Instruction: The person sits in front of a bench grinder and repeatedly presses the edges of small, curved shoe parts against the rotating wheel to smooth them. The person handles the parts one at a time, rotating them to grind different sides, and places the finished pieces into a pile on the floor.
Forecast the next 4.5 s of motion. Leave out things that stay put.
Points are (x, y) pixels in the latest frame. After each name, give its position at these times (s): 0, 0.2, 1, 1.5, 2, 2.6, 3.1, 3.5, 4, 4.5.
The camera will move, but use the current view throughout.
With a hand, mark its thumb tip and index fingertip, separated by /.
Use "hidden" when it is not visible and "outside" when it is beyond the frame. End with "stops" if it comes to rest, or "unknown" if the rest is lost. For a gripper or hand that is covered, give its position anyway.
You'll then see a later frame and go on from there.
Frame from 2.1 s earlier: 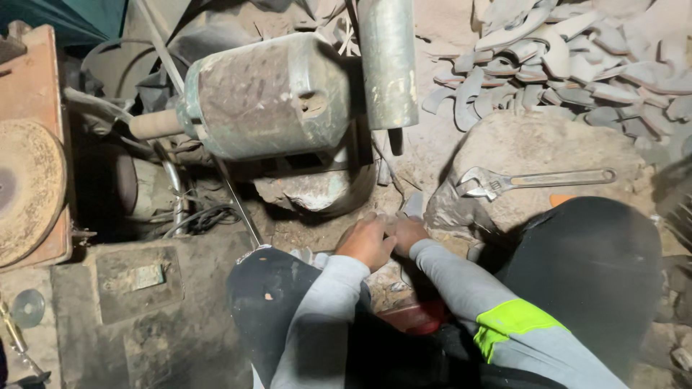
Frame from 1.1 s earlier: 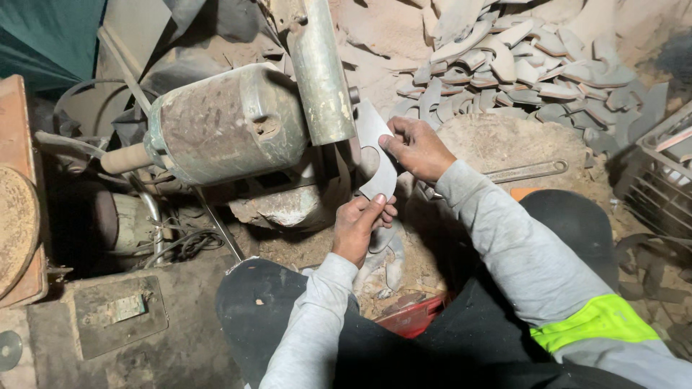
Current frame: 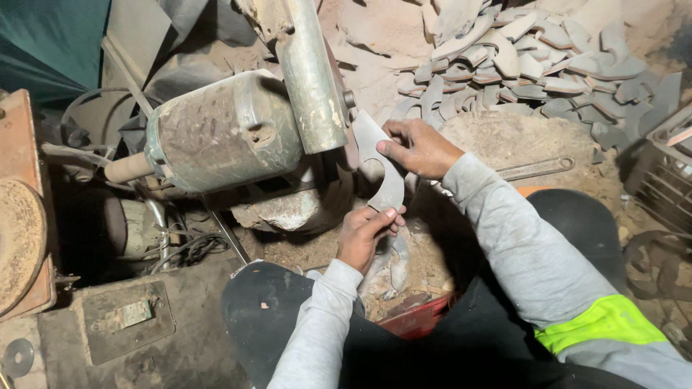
curved grey shoe part with orange-striped edge: (387, 168) (378, 166) (360, 136) (359, 136) (379, 139) (349, 138) (332, 120) (332, 101) (349, 133) (358, 134)
left hand: (391, 211)/(401, 217) (377, 210)/(390, 210) (429, 168)/(435, 180) (435, 170)/(441, 179) (390, 176)/(392, 175) (377, 157)/(379, 153) (357, 139)/(366, 138) (355, 122)/(368, 119) (361, 159)/(361, 151) (374, 160)/(375, 171)
right hand: (380, 148)/(383, 148) (370, 143)/(377, 144) (359, 128)/(366, 129) (361, 128)/(370, 126) (366, 116)/(369, 117) (342, 111)/(356, 119) (325, 96)/(338, 101) (322, 74)/(333, 80) (356, 120)/(360, 117) (366, 121)/(354, 91)

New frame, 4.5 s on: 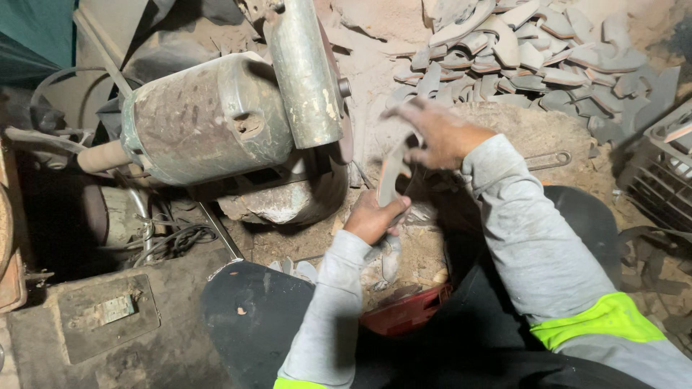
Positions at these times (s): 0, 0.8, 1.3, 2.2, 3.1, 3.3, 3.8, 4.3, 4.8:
curved grey shoe part with orange-striped edge: (391, 170) (378, 124) (368, 118) (396, 155) (361, 112) (357, 113) (355, 114) (355, 91) (354, 71)
left hand: (408, 199)/(406, 208) (425, 182)/(433, 186) (419, 174)/(432, 180) (421, 188)/(411, 177) (435, 87)/(449, 74) (440, 84)/(456, 70) (408, 155)/(412, 151) (381, 147)/(388, 147) (376, 132)/(384, 128)
right hand: (401, 158)/(389, 124) (386, 121)/(392, 124) (373, 120)/(380, 123) (381, 135)/(394, 132) (362, 115)/(372, 112) (360, 113)/(369, 108) (362, 120)/(370, 110) (358, 99)/(367, 93) (356, 79)/(366, 76)

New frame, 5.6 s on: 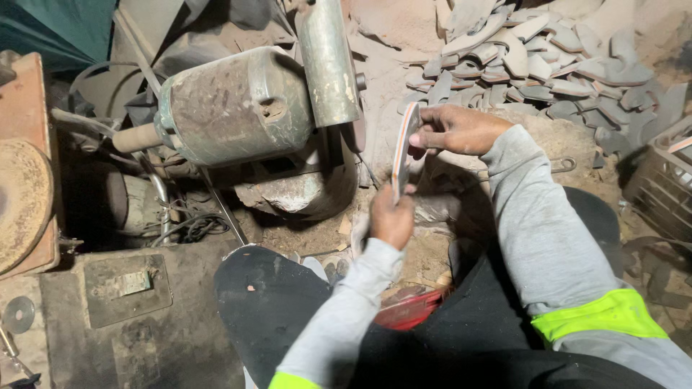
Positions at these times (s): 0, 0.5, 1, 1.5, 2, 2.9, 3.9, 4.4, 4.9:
curved grey shoe part with orange-striped edge: (402, 151) (385, 157) (385, 141) (372, 118) (364, 118) (366, 140) (365, 143) (377, 153) (376, 170)
left hand: (404, 201)/(405, 187) (395, 194)/(405, 191) (390, 172)/(378, 155) (381, 158)/(383, 168) (370, 154)/(374, 147) (378, 182)/(380, 166) (376, 179)/(372, 159) (378, 200)/(361, 170) (381, 205)/(368, 175)
right hand: (410, 143)/(404, 141) (407, 149)/(413, 147) (393, 138)/(394, 115) (377, 139)/(381, 116) (367, 137)/(368, 113) (372, 164)/(372, 144) (367, 151)/(368, 127) (381, 175)/(377, 149) (384, 185)/(373, 161)

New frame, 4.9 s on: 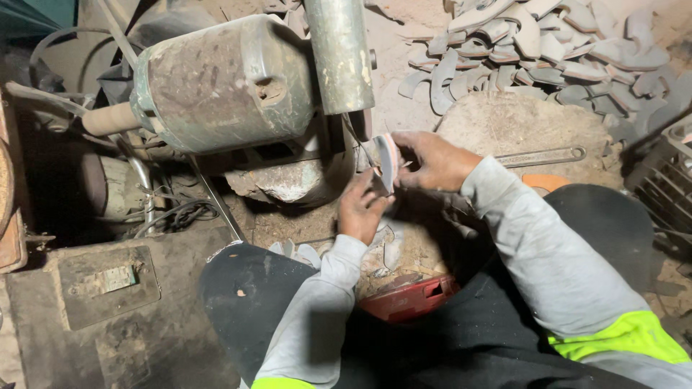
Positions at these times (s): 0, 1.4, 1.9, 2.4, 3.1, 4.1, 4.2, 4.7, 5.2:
curved grey shoe part with orange-striped edge: (387, 161) (375, 126) (400, 176) (403, 160) (403, 162) (380, 129) (379, 130) (396, 119) (381, 132)
left hand: (390, 198)/(375, 165) (383, 155)/(380, 145) (384, 209)/(373, 178) (392, 202)/(374, 171) (390, 202)/(374, 168) (392, 162)/(394, 145) (390, 162)/(392, 147) (397, 172)/(391, 146) (390, 161)/(387, 134)
right hand: (397, 179)/(386, 152) (376, 120)/(380, 98) (416, 199)/(400, 169) (417, 164)/(406, 134) (419, 166)/(401, 118) (387, 127)/(387, 107) (385, 125)/(387, 105) (395, 135)/(399, 108) (385, 123)/(389, 102)

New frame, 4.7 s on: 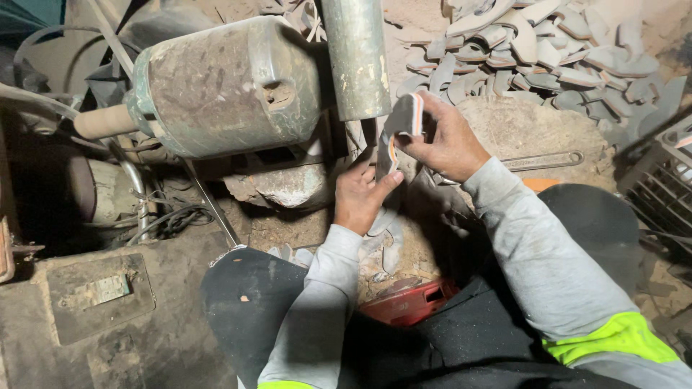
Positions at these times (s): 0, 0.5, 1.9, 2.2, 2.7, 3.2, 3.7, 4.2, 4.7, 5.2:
curved grey shoe part with orange-striped edge: (397, 126) (382, 139) (382, 139) (383, 151) (391, 125) (384, 155) (384, 144) (385, 165) (385, 148) (386, 139)
left hand: (398, 178)/(391, 153) (392, 167)/(388, 141) (391, 168)/(391, 147) (393, 192)/(390, 167) (397, 179)/(386, 147) (397, 197)/(390, 173) (396, 182)/(390, 155) (394, 203)/(371, 175) (396, 193)/(395, 168) (395, 177)/(389, 148)
right hand: (397, 143)/(400, 116) (387, 130)/(391, 110) (384, 130)/(391, 111) (385, 158)/(390, 146) (394, 138)/(400, 119) (386, 164)/(388, 150) (388, 141)/(393, 127) (396, 172)/(397, 155) (386, 152)/(394, 135) (392, 137)/(398, 122)

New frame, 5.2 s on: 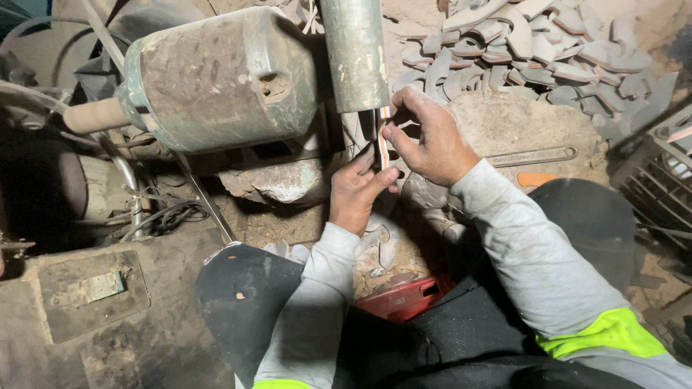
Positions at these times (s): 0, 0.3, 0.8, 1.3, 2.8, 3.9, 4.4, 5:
curved grey shoe part with orange-striped edge: (383, 135) (383, 151) (380, 172) (393, 167) (392, 117) (386, 152) (380, 132) (375, 175)
left hand: (392, 173)/(386, 144) (397, 192)/(394, 171) (365, 210)/(344, 182) (387, 211)/(363, 178) (397, 169)/(392, 146) (386, 188)/(364, 158) (389, 171)/(385, 145) (365, 215)/(345, 191)
right hand: (390, 133)/(395, 117) (384, 157)/(389, 142) (408, 192)/(396, 177) (416, 190)/(410, 165) (396, 132)/(393, 112) (393, 162)/(388, 150) (384, 128)/(390, 115) (404, 192)/(399, 177)

